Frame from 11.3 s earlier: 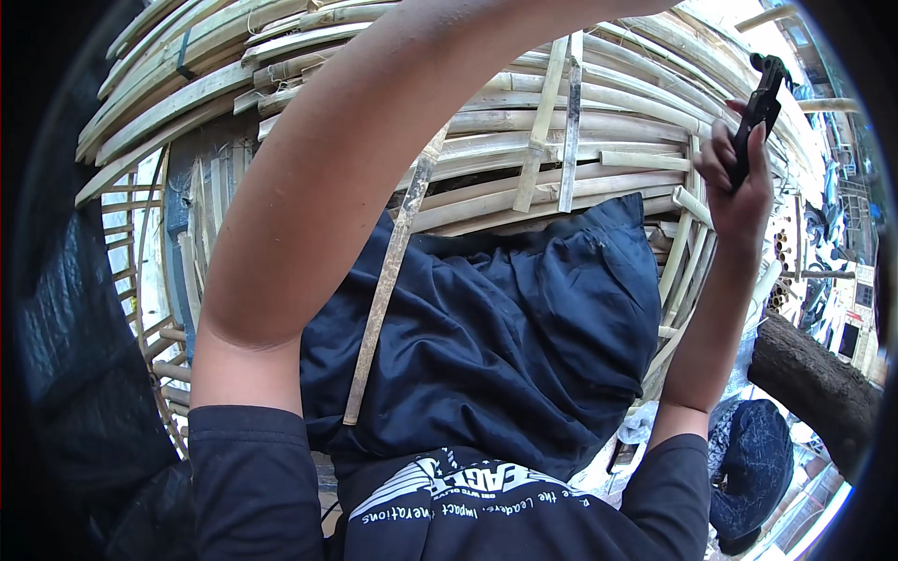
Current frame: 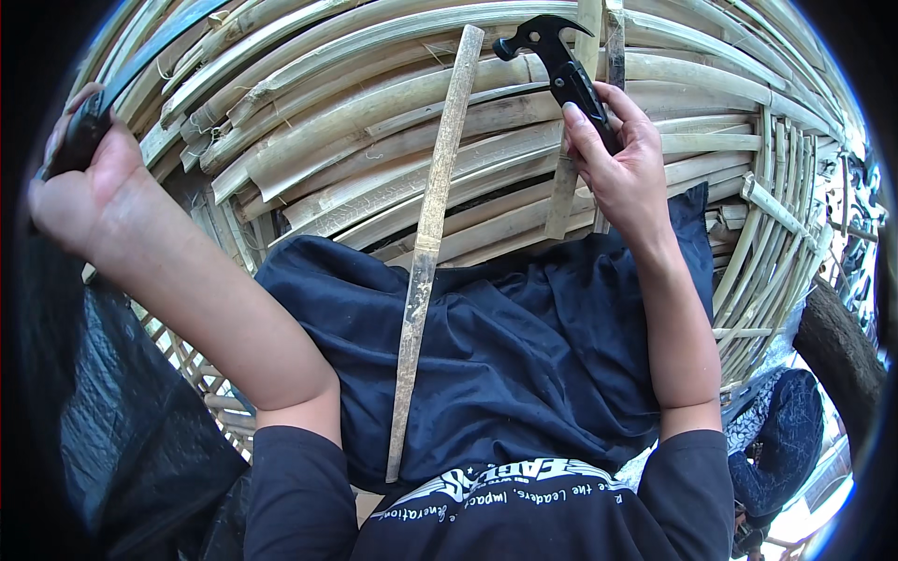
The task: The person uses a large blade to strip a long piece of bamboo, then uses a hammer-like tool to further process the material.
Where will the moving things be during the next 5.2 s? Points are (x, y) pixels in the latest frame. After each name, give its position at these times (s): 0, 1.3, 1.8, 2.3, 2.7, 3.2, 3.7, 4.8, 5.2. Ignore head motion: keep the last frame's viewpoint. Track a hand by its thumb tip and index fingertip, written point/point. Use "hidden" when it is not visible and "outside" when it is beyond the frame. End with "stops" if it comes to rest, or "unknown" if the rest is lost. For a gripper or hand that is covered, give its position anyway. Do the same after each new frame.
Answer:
black multi-tool hammer: (567, 77) (537, 122) (527, 106) (563, 60) (601, 61) (623, 77) (676, 76) (697, 60) (712, 65)
long black-handled blade: (137, 63) (266, 8) outside stops
long narrow bamboo strip: (427, 250) (427, 250) (427, 250) (375, 277) (393, 286) (395, 277) (395, 274) (394, 270) (423, 269)
pale bamboo slat: (575, 119) (575, 119) (575, 119) (575, 119) (575, 119) (575, 119) (575, 119) (674, 88) (669, 70)
dark-stained bamboo slat: (616, 67) (616, 67) (616, 67) (616, 67) (616, 67) (616, 67) (616, 67) (660, 63) (661, 55)
right hand: (565, 111)/(564, 101) (551, 153)/(550, 123) (542, 139)/(544, 113) (578, 103)/(561, 80) (599, 91)/(586, 88) (546, 124)/(613, 95) (615, 97)/(683, 61) (623, 101)/(662, 64) (652, 73)/(680, 64)

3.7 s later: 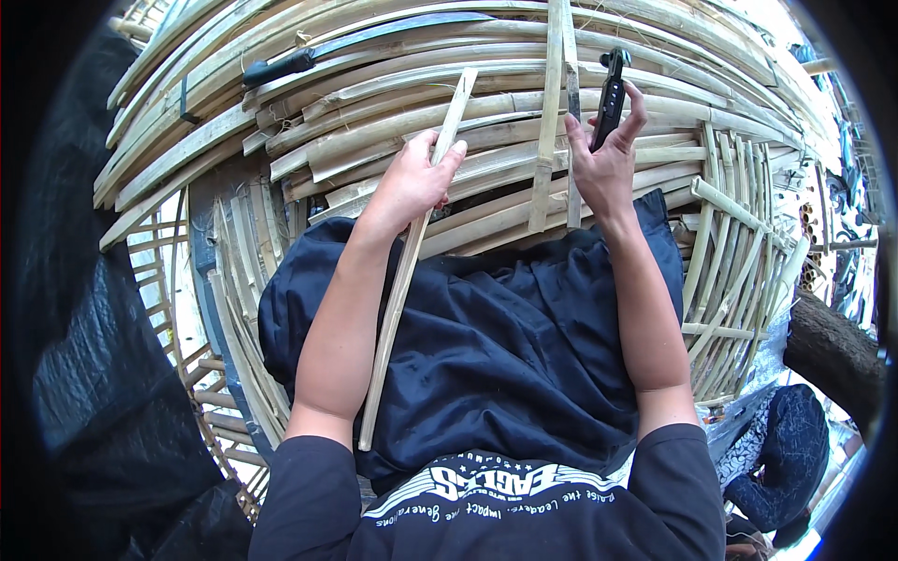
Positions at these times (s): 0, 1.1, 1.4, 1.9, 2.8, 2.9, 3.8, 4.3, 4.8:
black multi-tool hammer: (610, 98) (638, 92) (650, 93) (620, 73) (536, 90) (549, 83) (577, 71) (536, 93) (565, 84)
long narrow bamboo strip: (410, 252) (409, 248) (432, 254) (435, 254) (439, 253) stops
pale bamboo slat: (551, 101) (599, 98) (585, 82) stops
dark-stained bamboo slat: (574, 98) (610, 99) (610, 93) (606, 89) (597, 78) stops
left hand: (467, 145)/(456, 154) (463, 140)/(456, 150) (482, 148)/(475, 161) stops
right hand: (571, 119)/(615, 87) (584, 131)/(614, 101) (604, 107)/(627, 99) (609, 109)/(620, 84) (551, 109)/(562, 95) (558, 102)/(569, 89) (571, 91)/(579, 76) (547, 111)/(557, 86) (560, 101)/(572, 74)

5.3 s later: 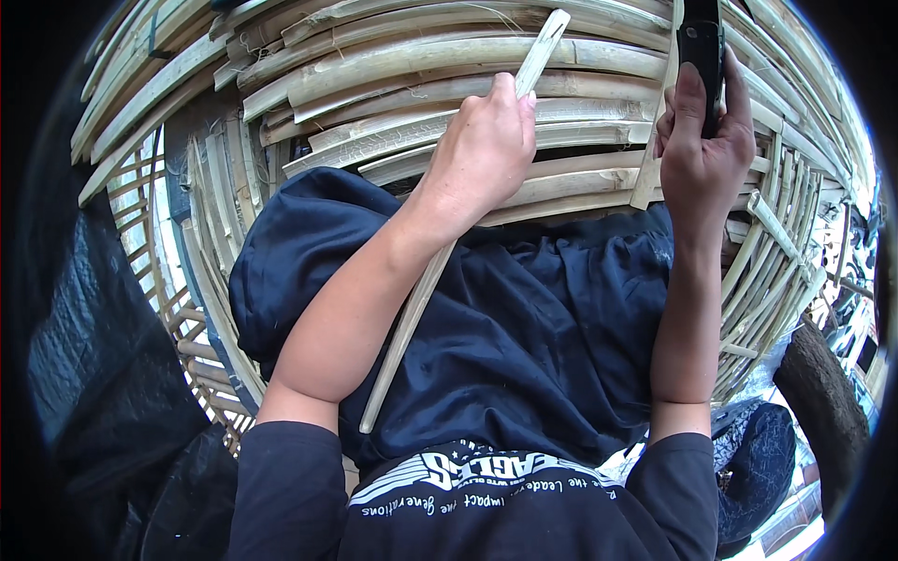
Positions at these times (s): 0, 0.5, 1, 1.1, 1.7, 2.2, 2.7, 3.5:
black multi-tool hammer: (700, 45) (676, 49) (642, 50) (738, 48) (712, 51) (717, 53) (660, 63) (659, 141)
long narrow bamboo strip: (453, 224) (452, 228) (454, 228) (455, 223) (457, 226) (454, 226) (443, 236) (458, 181)
left hand: (528, 98)/(510, 111) (527, 98)/(508, 114) (529, 99)/(509, 114) (529, 95)/(509, 110) (530, 94)/(511, 108) (529, 96)/(509, 111) (523, 82)/(502, 95) (502, 177)/(462, 149)
right hand: (670, 68)/(682, 35) (669, 73)/(679, 37) (649, 77)/(664, 29) (683, 73)/(698, 31) (669, 75)/(682, 29) (678, 69)/(704, 14) (663, 96)/(660, 68) (663, 164)/(652, 155)

